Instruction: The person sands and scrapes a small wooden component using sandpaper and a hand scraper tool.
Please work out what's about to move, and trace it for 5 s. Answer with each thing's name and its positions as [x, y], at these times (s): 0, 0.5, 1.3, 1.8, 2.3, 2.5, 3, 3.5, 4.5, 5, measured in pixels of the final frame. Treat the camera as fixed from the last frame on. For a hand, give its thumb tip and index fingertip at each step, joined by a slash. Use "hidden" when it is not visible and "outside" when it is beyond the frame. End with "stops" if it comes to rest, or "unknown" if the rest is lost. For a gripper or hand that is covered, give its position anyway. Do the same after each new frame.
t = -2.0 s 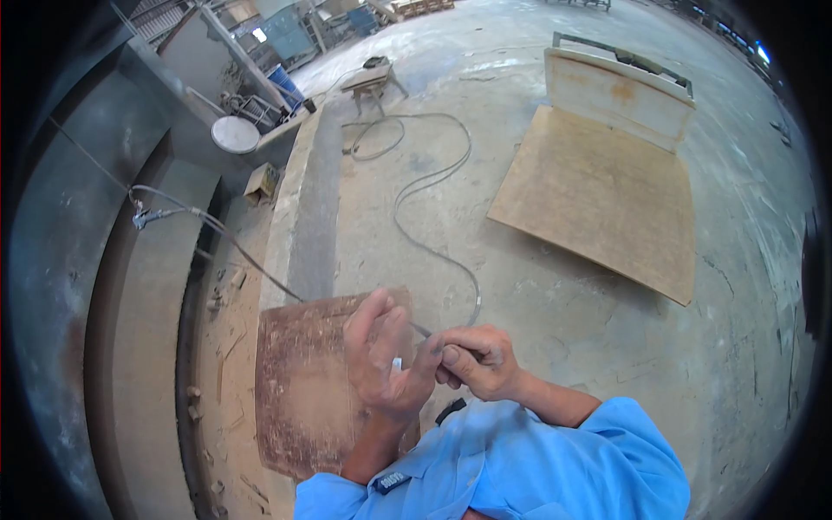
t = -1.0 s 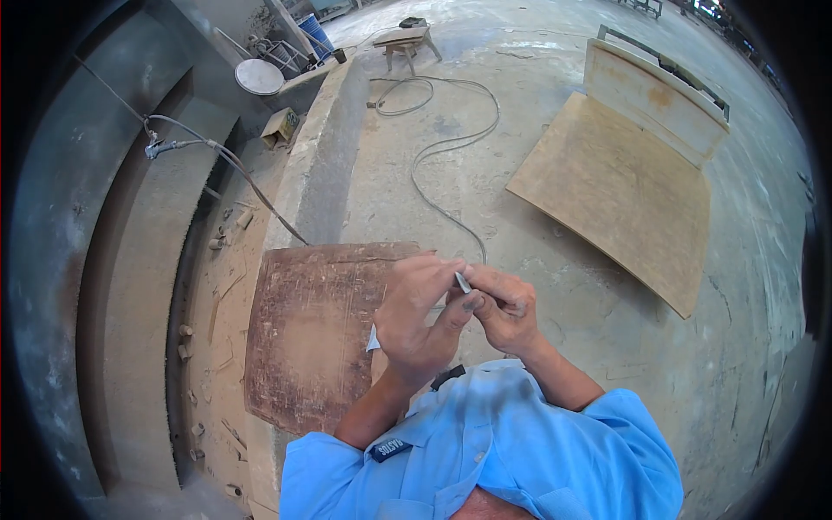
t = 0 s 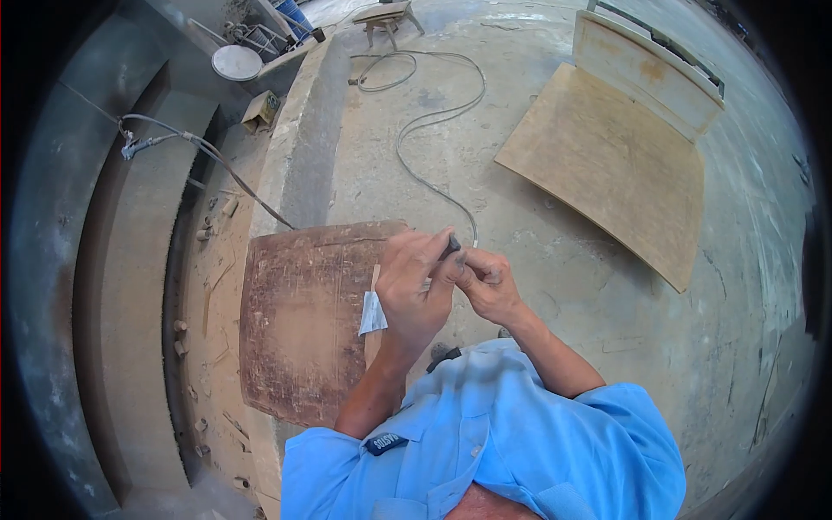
small dark metal chisel blade: [451, 247] [418, 286] [378, 310] [381, 307] [376, 295] [378, 294] [379, 316] [379, 314] [378, 295] [377, 313]
left hand: [461, 258]/[449, 232] [372, 329]/[356, 321] [377, 322]/[367, 311] stops
right hand: [449, 269]/[435, 249] [426, 296]/[418, 282] [392, 308]/[377, 303] [395, 311]/[379, 306] [393, 313]/[376, 307] [395, 310]/[376, 305] [394, 316]/[378, 314] [395, 309]/[377, 304] [391, 303]/[376, 299] [393, 311]/[374, 306]

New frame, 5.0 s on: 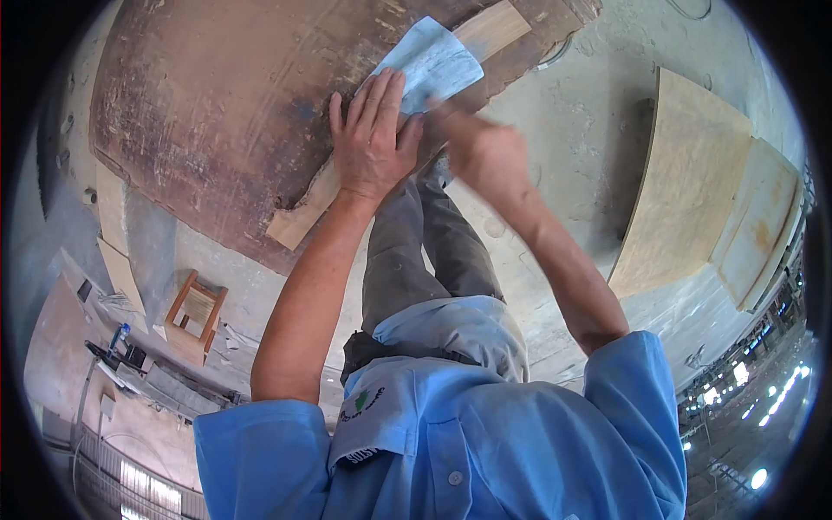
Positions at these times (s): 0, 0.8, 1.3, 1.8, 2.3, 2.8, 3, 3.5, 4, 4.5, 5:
small dark metal chisel blade: [433, 103] [453, 89] [465, 74] [507, 51] [453, 82] [458, 82] [436, 96] [467, 78] [454, 97] [433, 112] [424, 103]
right hand: [464, 126]/[440, 89] [466, 129]/[443, 98] [472, 125]/[450, 89] [506, 93]/[493, 63] [477, 124]/[459, 85] [465, 135]/[442, 93] [458, 134]/[434, 99] [464, 139]/[445, 100] [466, 137]/[449, 99] [468, 136]/[447, 101] [462, 130]/[439, 94]

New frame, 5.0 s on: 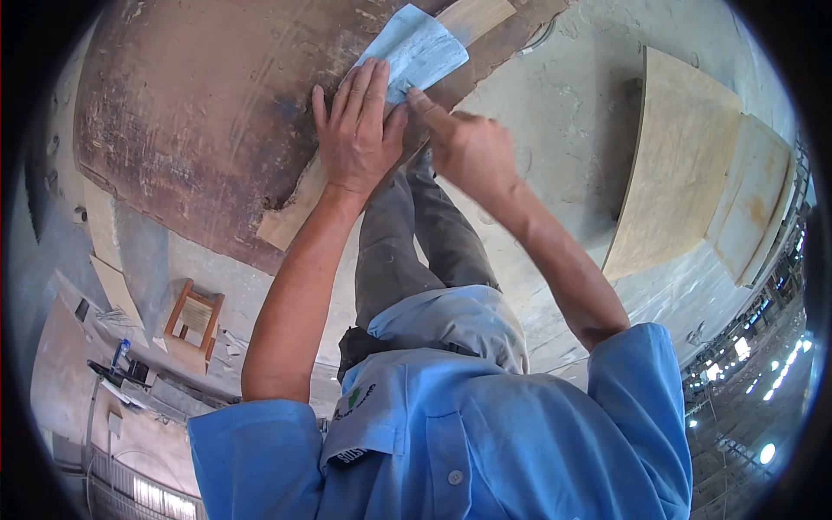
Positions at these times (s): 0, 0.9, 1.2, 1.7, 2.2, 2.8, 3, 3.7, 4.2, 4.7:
small dark metal chisel blade: [410, 90] [406, 90] [595, 7] [713, 493] outside [661, 510] [652, 514] [640, 499] [634, 499] [643, 505]
left hand: [401, 103]/[387, 61] [401, 102]/[384, 60] [403, 103]/[383, 57] [741, 413]/[768, 345] unknown
right hand: [450, 116]/[424, 79] [447, 124]/[427, 88] [597, 63]/[600, 26] [708, 505]/[684, 505] [683, 512]/[694, 512] [662, 512]/[659, 514] [653, 518]/[646, 517] [637, 503]/[637, 497] [633, 502]/[636, 498] [632, 509]/[643, 500]

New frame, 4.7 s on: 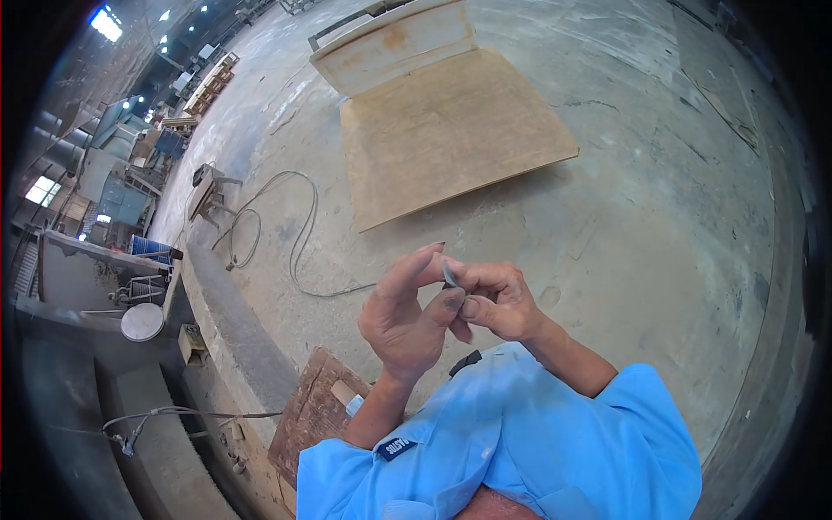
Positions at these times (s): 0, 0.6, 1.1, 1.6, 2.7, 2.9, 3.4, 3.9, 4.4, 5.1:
small dark metal chisel blade: [451, 278] [447, 286] [467, 299] [462, 302] [463, 295] [464, 294] [460, 293] [456, 288] [455, 286] [452, 267]
left hand: [462, 298]/[429, 254] [461, 293]/[443, 269] [452, 301]/[427, 272] [476, 314]/[450, 279] [462, 305]/[438, 267] [453, 295]/[439, 264] [427, 291]/[427, 282] [402, 276]/[402, 270] [416, 285]/[415, 276] [409, 273]/[413, 264]
right hand: [468, 297]/[438, 298] [460, 299]/[437, 298] [478, 301]/[458, 320] [481, 306]/[461, 332] [481, 303]/[477, 330] [477, 301]/[471, 324] [451, 307]/[454, 299] [453, 299]/[455, 297] [452, 296]/[460, 296] [456, 275]/[457, 291]

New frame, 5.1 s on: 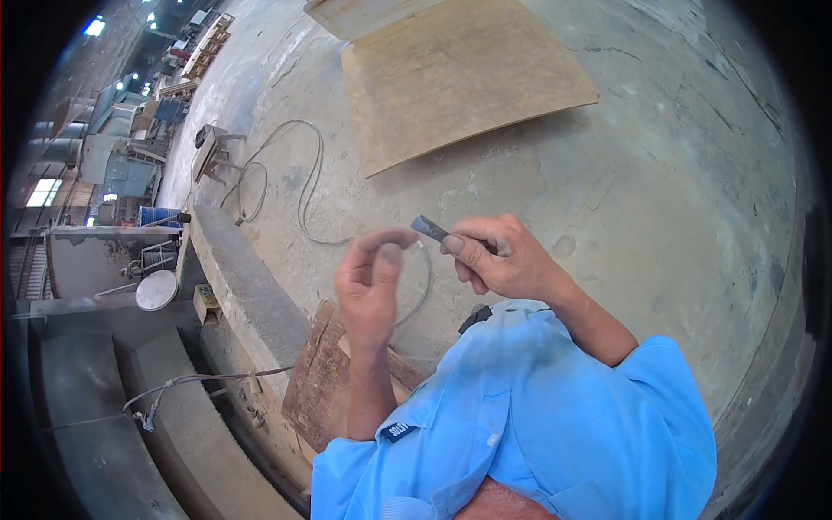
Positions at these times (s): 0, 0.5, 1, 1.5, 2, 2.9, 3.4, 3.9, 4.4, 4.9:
small dark metal chisel blade: [442, 235] [401, 276] [425, 262] [437, 260] [446, 299] [446, 311] [379, 339] [371, 370] [373, 372] [366, 362]
left hand: [391, 244]/[398, 231] [388, 261]/[391, 251] [422, 268]/[426, 259] [436, 268]/[435, 265] [433, 272]/[441, 268] [421, 309]/[429, 293] [382, 391]/[369, 396] [377, 384]/[368, 383] stops
right hand: [446, 246]/[449, 261] [430, 237]/[427, 236] [439, 243]/[435, 249] [456, 248]/[456, 243] [471, 227]/[470, 235] [453, 310]/[448, 326] [384, 343]/[377, 337] [380, 364]/[369, 369] stops

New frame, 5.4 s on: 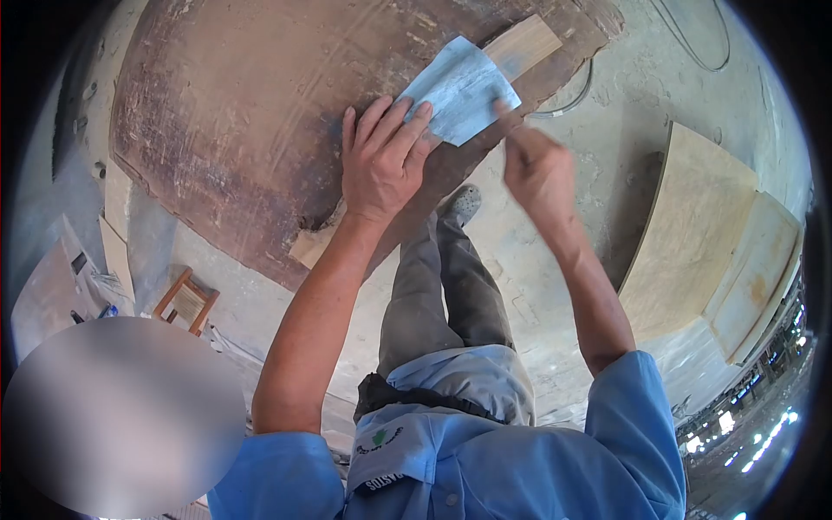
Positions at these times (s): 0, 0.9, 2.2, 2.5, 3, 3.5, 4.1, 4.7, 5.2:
small dark metal chisel blade: [499, 105] [495, 115] [502, 104] [453, 138] [466, 132] [504, 101] [476, 103] [459, 118] [502, 102]
right hand: [499, 161]/[475, 124] [500, 166]/[474, 126] [496, 159]/[473, 123] [490, 159]/[470, 127] [496, 156]/[473, 121] [511, 133]/[492, 103] [502, 140]/[490, 106] [498, 161]/[472, 117] [501, 155]/[479, 111]

